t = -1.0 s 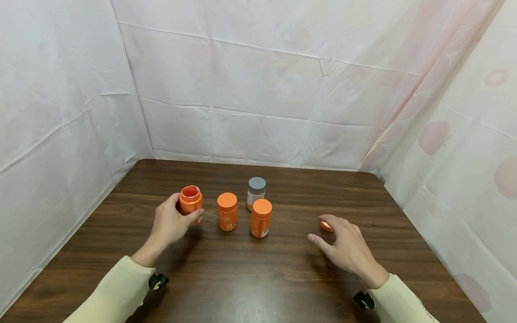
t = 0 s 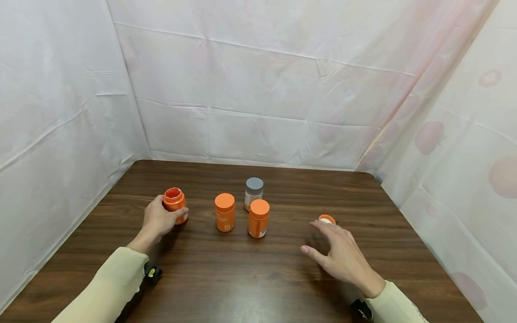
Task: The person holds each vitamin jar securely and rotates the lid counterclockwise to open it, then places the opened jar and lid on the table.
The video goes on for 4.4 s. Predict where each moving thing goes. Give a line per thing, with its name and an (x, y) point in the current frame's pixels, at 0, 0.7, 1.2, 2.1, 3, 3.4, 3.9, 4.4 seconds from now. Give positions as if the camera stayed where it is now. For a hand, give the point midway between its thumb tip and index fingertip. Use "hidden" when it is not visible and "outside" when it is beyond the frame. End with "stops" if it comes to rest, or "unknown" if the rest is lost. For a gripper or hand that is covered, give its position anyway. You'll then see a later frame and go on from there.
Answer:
left hand: (175, 206) (170, 197) (179, 192) (206, 206) (219, 210) (223, 211) stops

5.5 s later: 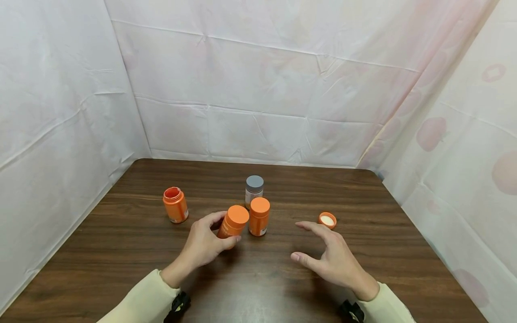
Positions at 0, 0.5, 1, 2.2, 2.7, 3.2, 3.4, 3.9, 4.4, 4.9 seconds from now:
orange vitamin jar: (232, 227) (238, 234) (245, 240) (261, 247) (265, 248) (268, 250) stops
orange jar lid: (238, 215) (247, 224) (257, 231) (276, 239) (282, 241) (285, 243) stops
left hand: (234, 228) (242, 236) (250, 243) (267, 252) (273, 252) (275, 254) (274, 256) stops
right hand: (293, 241) (290, 243) (287, 243) (282, 244) (280, 243) (280, 244) (279, 245) (279, 246) stops

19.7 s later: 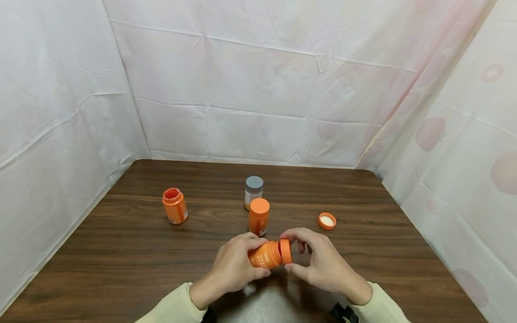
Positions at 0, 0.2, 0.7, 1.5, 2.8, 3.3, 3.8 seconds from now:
orange vitamin jar: (265, 256) (265, 255) (265, 255) (263, 252) (246, 239) (240, 235) (232, 230)
orange jar lid: (285, 251) (288, 250) (292, 248) (295, 247) (304, 240) (313, 233) (325, 225)
left hand: (271, 264) (270, 263) (269, 262) (266, 257) (248, 244) (241, 240) (234, 234)
right hand: (283, 256) (284, 256) (289, 254) (293, 252) (306, 246) (315, 238) (326, 230)

